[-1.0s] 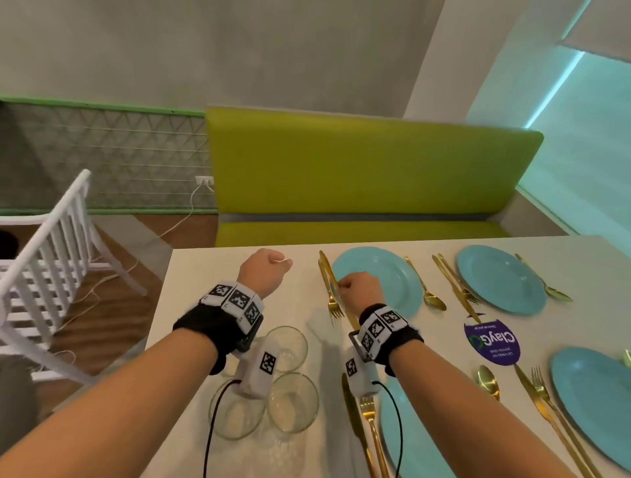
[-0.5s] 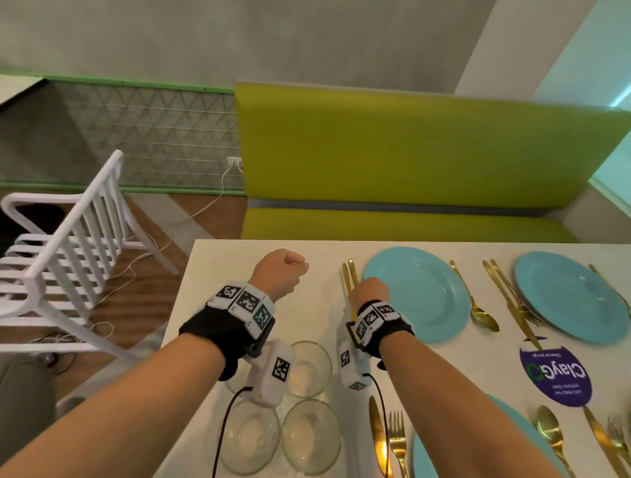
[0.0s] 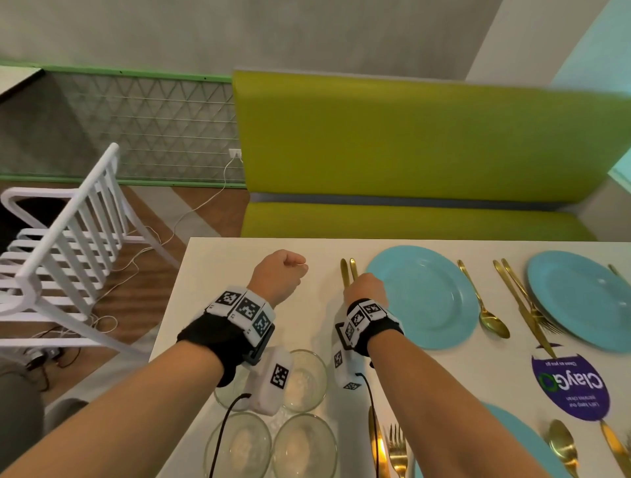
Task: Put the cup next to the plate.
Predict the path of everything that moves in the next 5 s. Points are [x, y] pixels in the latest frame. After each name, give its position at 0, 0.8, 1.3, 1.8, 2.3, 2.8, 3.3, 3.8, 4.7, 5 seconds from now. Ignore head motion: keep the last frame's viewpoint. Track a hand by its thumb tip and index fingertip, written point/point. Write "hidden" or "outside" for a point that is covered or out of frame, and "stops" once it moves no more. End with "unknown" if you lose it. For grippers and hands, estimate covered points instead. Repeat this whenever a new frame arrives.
gold knife: [346, 280] [352, 306] stops
clear drinking glass: [240, 448] [240, 448] [240, 448] [241, 449] [247, 462] outside [617, 378] outside outside outside
clear drinking glass: [305, 448] [305, 448] [305, 448] [306, 450] [320, 461] outside outside outside outside outside
left hand: [304, 262]/[304, 261] [292, 308]/[294, 300] [177, 460]/[164, 420] outside/[218, 421] outside/[236, 435] outside/[389, 436] outside/[579, 350] outside/[616, 341] outside/[607, 353] outside/[606, 355]
right hand: [357, 289]/[355, 292] [382, 338]/[379, 345] outside/[354, 453] outside/[333, 422] outside/[337, 442] outside outside outside outside outside

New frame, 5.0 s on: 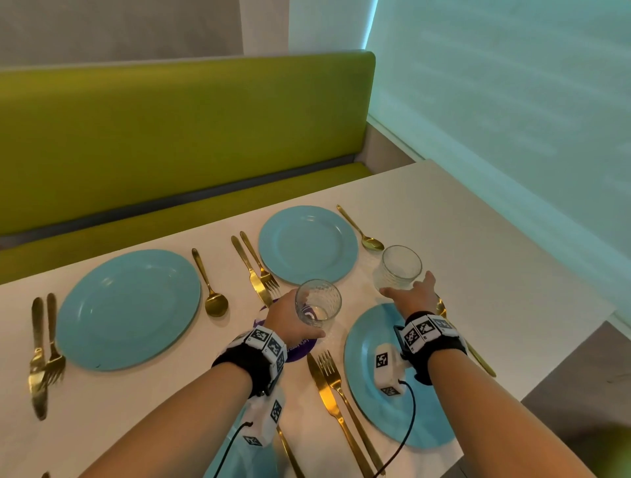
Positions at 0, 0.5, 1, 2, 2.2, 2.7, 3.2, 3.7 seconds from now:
clear drinking glass: outside outside outside outside outside [39, 388] [99, 372] [115, 370]
clear drinking glass: outside outside outside outside outside [160, 370] [221, 349] [226, 344]
left hand: [326, 333]/[306, 292] [289, 359]/[256, 311] outside outside outside [2, 462]/outside [86, 426]/[55, 385] [107, 421]/[76, 380]
right hand: [384, 288]/[430, 275] [382, 331]/[427, 308] outside/[187, 441] outside outside [144, 389]/[208, 354] [206, 363]/[263, 335] [207, 362]/[258, 330]

